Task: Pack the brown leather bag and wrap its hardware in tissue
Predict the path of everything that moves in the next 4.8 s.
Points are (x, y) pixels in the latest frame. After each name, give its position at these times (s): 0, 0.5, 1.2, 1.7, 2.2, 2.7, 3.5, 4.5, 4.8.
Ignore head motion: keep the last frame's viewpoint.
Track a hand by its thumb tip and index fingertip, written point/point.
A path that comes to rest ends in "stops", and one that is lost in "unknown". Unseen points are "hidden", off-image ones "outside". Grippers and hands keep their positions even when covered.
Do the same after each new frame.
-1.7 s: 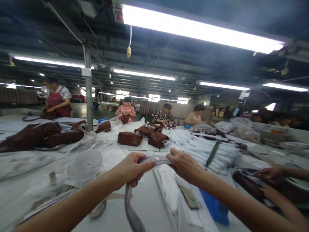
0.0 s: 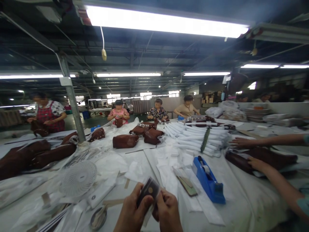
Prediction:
studded leather strap in translucent sleeve: (149, 192) (144, 196) (151, 186) (154, 173) (147, 176) (153, 179) (136, 188) (129, 204) (125, 213)
left hand: (151, 194)/(150, 195) (144, 184)/(143, 194) (148, 191)/(145, 179) (162, 182)/(156, 178) (146, 180)/(148, 174) (154, 185)/(151, 180) (135, 194)/(134, 187) (133, 201)/(133, 204) (124, 203)/(133, 211)
right hand: (154, 186)/(153, 200) (158, 167)/(150, 172) (163, 163)/(156, 174) (154, 147)/(154, 160) (151, 152)/(147, 164) (155, 157)/(150, 166) (134, 164)/(132, 174) (132, 176)/(131, 184) (130, 181)/(130, 189)

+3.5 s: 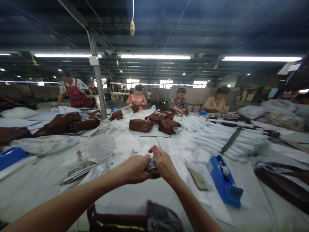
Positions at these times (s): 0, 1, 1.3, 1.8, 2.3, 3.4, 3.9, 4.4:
studded leather strap in translucent sleeve: (153, 168) (145, 179) (141, 184) (142, 181) (141, 182) (131, 172) (134, 176) (131, 174)
left hand: (151, 172)/(150, 167) (149, 177)/(148, 180) (142, 177)/(148, 185) (145, 173)/(146, 184) (144, 171)/(147, 184) (144, 150)/(144, 158) (151, 160)/(147, 170) (149, 157)/(147, 166)
right hand: (153, 147)/(150, 155) (150, 157)/(147, 163) (148, 160)/(146, 167) (152, 158)/(151, 164) (152, 158)/(151, 163) (121, 183)/(120, 195) (123, 185)/(120, 190) (114, 197)/(111, 194)

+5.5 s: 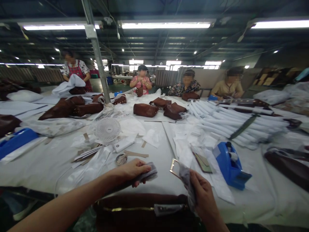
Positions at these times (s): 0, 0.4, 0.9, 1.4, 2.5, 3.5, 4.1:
studded leather strap in translucent sleeve: (146, 173) (152, 198) (153, 201) (151, 201) (161, 192) (158, 199) (156, 197)
brown leather bag with gold zipper: (142, 213) (142, 213) (143, 223) (143, 222) (165, 223) outside hidden
left hand: (155, 166)/(150, 178) (160, 198)/(159, 198) (158, 171)/(160, 197) (152, 165)/(158, 203) (156, 177)/(158, 189) (159, 198)/(162, 204) (161, 188)/(157, 204)
right hand: (186, 171)/(181, 171) (166, 181)/(163, 187) (162, 182)/(164, 195) (163, 180)/(166, 194) (192, 188)/(185, 177) (158, 218)/(156, 190) (156, 209)/(153, 190)

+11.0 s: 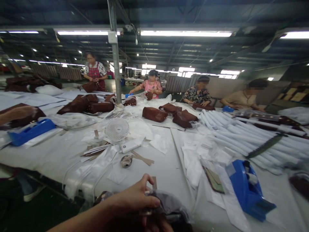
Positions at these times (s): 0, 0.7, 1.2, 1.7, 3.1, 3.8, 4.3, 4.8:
studded leather strap in translucent sleeve: (159, 203) (160, 205) (159, 209) (156, 210) (147, 222) (144, 225) (143, 225) (141, 228)
brown leather bag with gold zipper: (140, 226) (138, 224) (134, 229) (128, 224) (130, 220) (131, 223) (129, 224) (127, 224)
small cardboard strip: hidden hidden hidden hidden (155, 217) (150, 205) (150, 222) (150, 217)
left hand: (159, 204)/(154, 186) (160, 199)/(157, 204) (160, 214)/(163, 210) (161, 220)/(165, 216) (156, 205)/(154, 217) (152, 229)/(154, 221) (149, 224)/(150, 214) (148, 222)/(151, 214)

